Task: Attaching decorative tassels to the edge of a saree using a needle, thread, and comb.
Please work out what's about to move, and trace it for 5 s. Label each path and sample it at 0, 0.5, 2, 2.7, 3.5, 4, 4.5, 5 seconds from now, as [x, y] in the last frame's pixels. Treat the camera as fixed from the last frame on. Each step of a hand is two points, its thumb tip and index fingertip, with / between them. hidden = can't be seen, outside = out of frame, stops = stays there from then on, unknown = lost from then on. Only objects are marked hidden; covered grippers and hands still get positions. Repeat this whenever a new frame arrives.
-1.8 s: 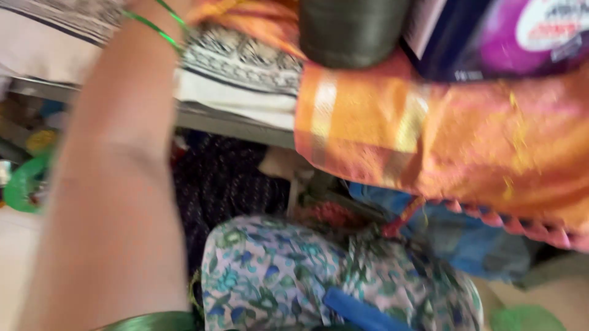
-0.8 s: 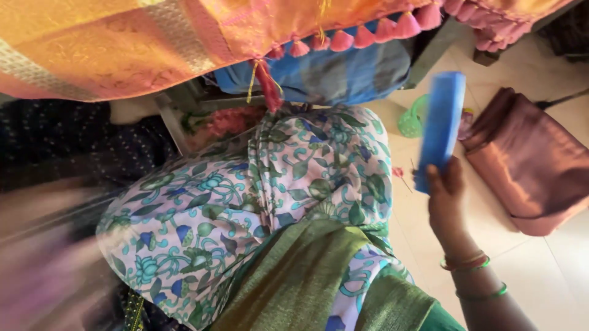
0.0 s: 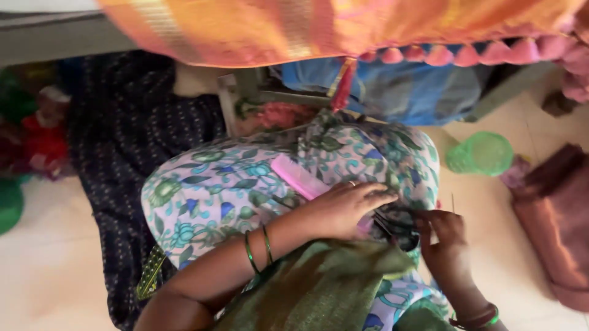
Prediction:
pink comb: [308, 184] [255, 211] stops
black-handled scissors: [394, 225] [363, 240] [432, 211] [434, 167] [395, 80] [400, 98] [325, 223] [325, 223]
pink thread bundle: [343, 87] [343, 87] [313, 82] [308, 108] [326, 102] [320, 111] [286, 109] [236, 114]
orange saree with pink tassels: [359, 28] [359, 28] [359, 28] outside outside stops
left hand: [366, 232]/[391, 192] [286, 119]/[291, 114] [311, 80]/[315, 75] [321, 71]/[324, 61] [329, 80]/[342, 84] [321, 85]/[330, 86] [292, 69]/[308, 73] [212, 84]/[227, 78]
right hand: [424, 224]/[424, 214] [406, 243]/[400, 243] [448, 260]/[440, 245] [447, 206]/[477, 189] [447, 134]/[462, 102] [439, 137]/[452, 114] [346, 170]/[341, 153] [284, 143]/[275, 148]

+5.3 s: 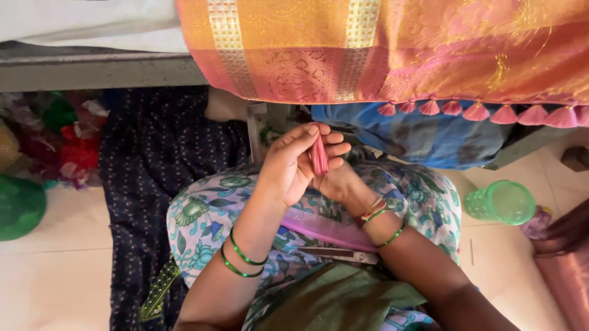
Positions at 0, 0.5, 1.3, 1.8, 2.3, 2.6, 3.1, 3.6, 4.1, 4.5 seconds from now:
pink thread bundle: [318, 154] [299, 148] [345, 159] [368, 157] [396, 155] [401, 164] [374, 143] [376, 146] [380, 140] [381, 144]
sewing needle: hidden hidden hidden hidden hidden hidden hidden hidden [422, 98] [412, 109]
orange saree with pink tassels: [400, 52] [400, 52] [400, 52] [400, 52] [426, 31] [427, 30] [427, 28] [435, 23] [428, 30] [432, 30]
left hand: [307, 129]/[320, 129] [287, 127]/[297, 124] [345, 163]/[344, 155] [365, 129]/[363, 115] [383, 125]/[388, 115] [382, 128]/[387, 112] [372, 119]/[386, 133] [381, 123]/[392, 125] [375, 116]/[388, 120] [375, 117]/[388, 131]
right hand: [315, 152]/[304, 151] [318, 170]/[307, 172] [351, 147]/[355, 136] [459, 136]/[456, 127] [399, 133]/[390, 132] [408, 130]/[396, 131] [387, 125]/[386, 115] [414, 116]/[416, 110] [425, 93]/[433, 92] [428, 94]/[435, 99]

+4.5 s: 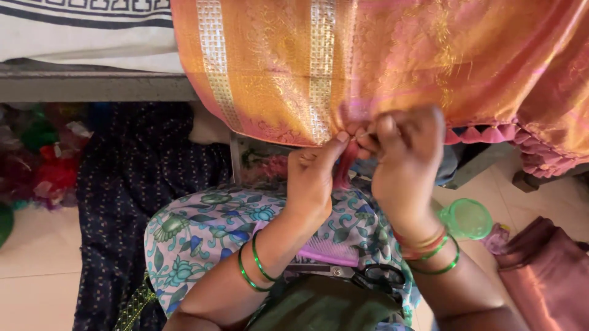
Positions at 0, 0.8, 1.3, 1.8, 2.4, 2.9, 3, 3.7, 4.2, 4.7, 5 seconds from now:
pink comb: [320, 253] [320, 253] [320, 253] [320, 253] [320, 253] [283, 246] [283, 249] [370, 158] [328, 240] [334, 258] [334, 258]
pink thread bundle: [345, 164] [392, 98] [428, 118] [339, 151] [335, 164] [324, 167] [329, 166] [330, 172] [335, 156] [339, 175] [348, 167]
sewing needle: [370, 133] [486, 27] hidden hidden [336, 188] hidden hidden hidden hidden hidden hidden
orange saree with pink tassels: [387, 66] [377, 72] [376, 69] [380, 61] [372, 93] [361, 129] [363, 121] [374, 98] [372, 74] [392, 68] [384, 65]
left hand: [340, 139]/[352, 151] [337, 130]/[348, 147] [338, 151]/[338, 144] [340, 147]/[349, 149] [340, 140]/[343, 139] [342, 138]/[346, 135] [343, 141]/[346, 139] [338, 141]/[340, 151] [334, 153]/[343, 156] [337, 151]/[342, 148] [336, 153]/[342, 154]
right hand: [383, 122]/[389, 125] [508, 30]/[504, 32] [585, 102]/[541, 97] [360, 207]/[342, 207] [348, 155]/[340, 158] [315, 260]/[302, 241] [328, 252]/[308, 237] [401, 171]/[396, 167] [353, 211]/[349, 201] [348, 147]/[337, 152] [366, 174]/[359, 172]

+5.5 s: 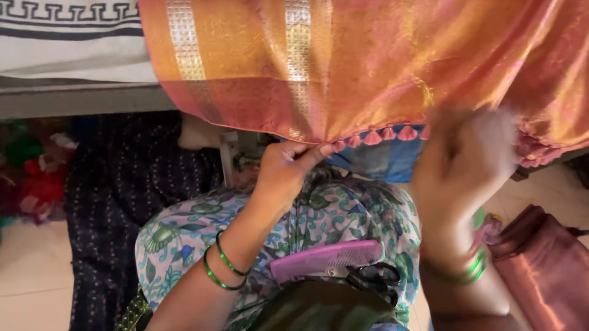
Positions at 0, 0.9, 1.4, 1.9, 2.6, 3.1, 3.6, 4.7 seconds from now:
pink thread bundle: [328, 171] [319, 176] [321, 169] [313, 195] [319, 154] [324, 153] [315, 151] [319, 171]
orange saree with pink tassels: [359, 66] [354, 77] [352, 78] [367, 63] [377, 55] [377, 65] [379, 54] [384, 60]
right hand: [431, 127]/[429, 133] [350, 185]/[336, 164] [331, 198]/[335, 180] [337, 138]/[330, 132] [322, 130]/[326, 123] [351, 161]/[344, 158] [328, 131]/[325, 124] [344, 137]/[343, 134]

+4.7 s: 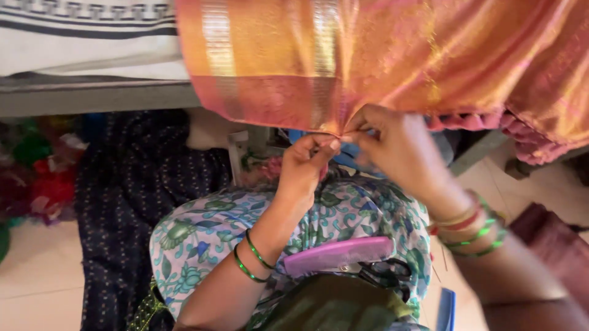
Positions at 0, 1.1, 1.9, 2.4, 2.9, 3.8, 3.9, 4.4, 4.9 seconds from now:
pink thread bundle: [324, 168] [317, 153] [312, 160] [321, 165] [320, 145] [323, 138] [322, 140] [327, 144] hidden
orange saree with pink tassels: [387, 59] [367, 66] [358, 70] [358, 70] [363, 67] [362, 66] [355, 67] [366, 65] [363, 66]
left hand: [335, 145]/[337, 145] [309, 136]/[309, 150] [316, 139]/[317, 143] [323, 217]/[326, 217] [314, 145]/[315, 142] [326, 152]/[321, 148] [327, 152]/[323, 149] stops
right hand: [350, 134]/[349, 131] [332, 140]/[336, 143] [326, 141]/[330, 146] [326, 138]/[325, 140] [329, 136]/[330, 139] [335, 132]/[342, 134] [338, 137]/[344, 135] [357, 133]/[348, 118] [341, 143]/[338, 130]

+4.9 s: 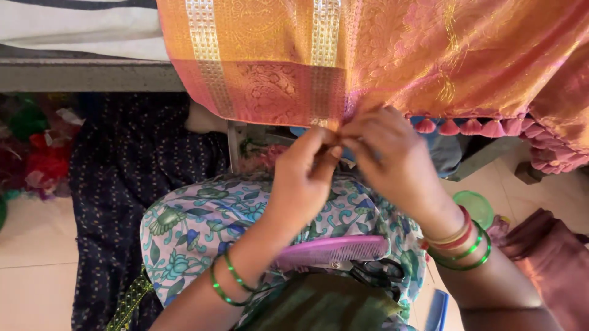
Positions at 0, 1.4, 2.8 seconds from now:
orange saree with pink tassels: [382, 59] [382, 67] [376, 75]
left hand: [336, 150]/[334, 149] [343, 151]/[361, 130] [343, 147]/[347, 142]
right hand: [352, 145]/[349, 131] [364, 158]/[361, 147] [375, 144]/[367, 135]

